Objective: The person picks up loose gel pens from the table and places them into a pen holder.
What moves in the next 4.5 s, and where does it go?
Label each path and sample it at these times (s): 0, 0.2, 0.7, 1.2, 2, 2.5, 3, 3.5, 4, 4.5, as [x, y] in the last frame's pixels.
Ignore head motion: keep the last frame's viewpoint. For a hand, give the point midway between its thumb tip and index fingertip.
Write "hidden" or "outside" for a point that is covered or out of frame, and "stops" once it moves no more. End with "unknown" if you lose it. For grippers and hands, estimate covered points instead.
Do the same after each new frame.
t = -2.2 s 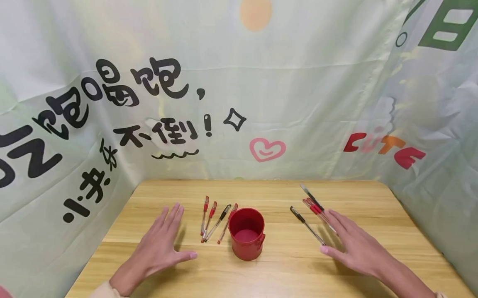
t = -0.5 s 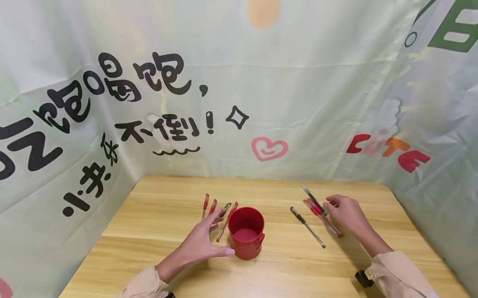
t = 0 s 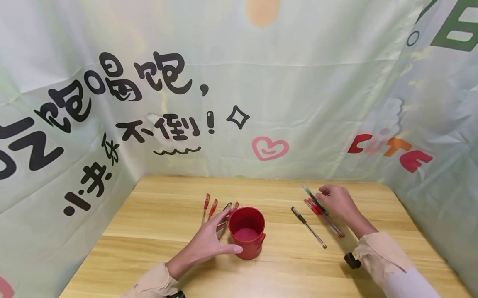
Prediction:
red pen holder: [247, 233] [247, 233] [247, 233] [247, 233] [248, 234] [248, 234] [250, 235] [253, 236] [256, 239] [258, 242]
dark pen with translucent cap: [314, 199] [314, 199] [316, 201] [315, 201] [312, 197] [314, 197] [314, 192] [305, 191] [296, 194] [288, 199]
left hand: [241, 228] [242, 227] [248, 229] [249, 229] [248, 229] [249, 229] [252, 230] [255, 232] [259, 236] [261, 238]
right hand: [322, 193] [320, 191] [316, 193] [314, 198] [314, 200] [317, 198] [316, 194] [307, 192] [299, 193] [290, 198]

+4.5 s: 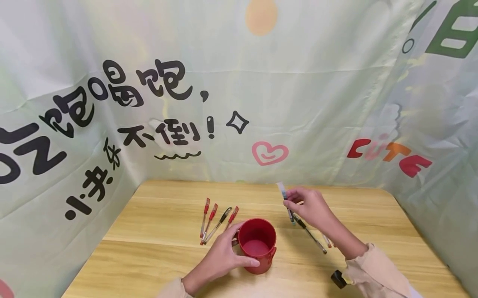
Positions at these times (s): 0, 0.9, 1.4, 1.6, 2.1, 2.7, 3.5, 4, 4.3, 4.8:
dark pen with translucent cap: [287, 203] [275, 207] [264, 220] [260, 227] [255, 236] [250, 240] [248, 242] [248, 242] [251, 246] [251, 246]
right hand: [289, 202] [277, 209] [265, 222] [261, 228] [256, 236] [254, 242] [253, 247] [252, 247] [256, 237] [271, 213]

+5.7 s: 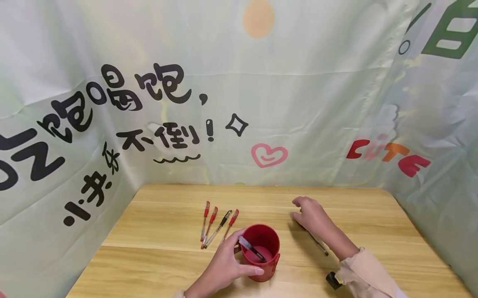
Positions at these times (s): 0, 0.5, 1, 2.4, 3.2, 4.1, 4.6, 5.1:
black gel pen: [311, 235] [311, 235] [310, 235] [308, 230] [292, 212] [273, 207] [265, 209] [254, 223]
right hand: [296, 210] [297, 215] [296, 218] [295, 209] [284, 192] [272, 191] [264, 196] [252, 210]

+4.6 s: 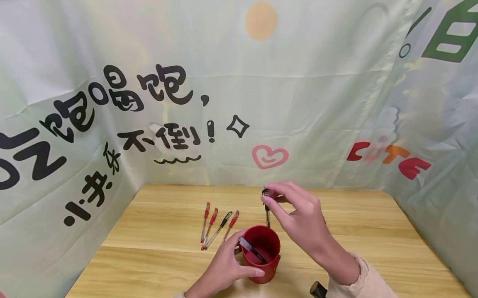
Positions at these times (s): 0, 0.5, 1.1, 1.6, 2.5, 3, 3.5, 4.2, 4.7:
black gel pen: [267, 209] [256, 224] [251, 236] [249, 241] [250, 244] [256, 248] stops
right hand: [265, 197] [253, 211] [244, 224] [242, 233] [245, 236] [247, 236] [257, 226] [288, 207] [309, 204]

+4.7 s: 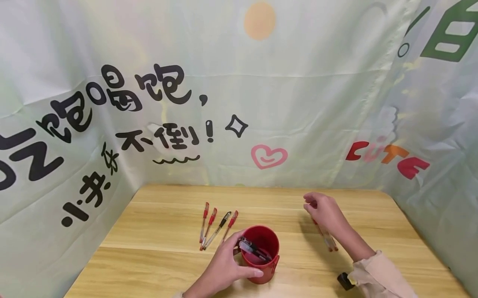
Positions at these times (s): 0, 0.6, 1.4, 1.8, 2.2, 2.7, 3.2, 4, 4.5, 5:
red gel pen: [329, 234] [329, 234] [326, 228] [326, 225] [327, 224] [324, 216] [317, 210] [304, 206] [287, 204] [273, 208]
right hand: [308, 203] [324, 206] [323, 216] [325, 217] [325, 213] [324, 207] [318, 200] [306, 188] [294, 188] [278, 195]

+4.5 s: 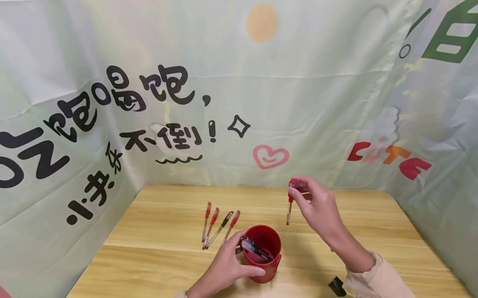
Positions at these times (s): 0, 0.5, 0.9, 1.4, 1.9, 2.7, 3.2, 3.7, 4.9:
red gel pen: [290, 203] [276, 206] [264, 221] [260, 234] [257, 240] [257, 243] [259, 244] stops
right hand: [296, 187] [280, 194] [265, 210] [257, 222] [253, 233] [256, 238] [263, 239] [289, 222] [317, 211]

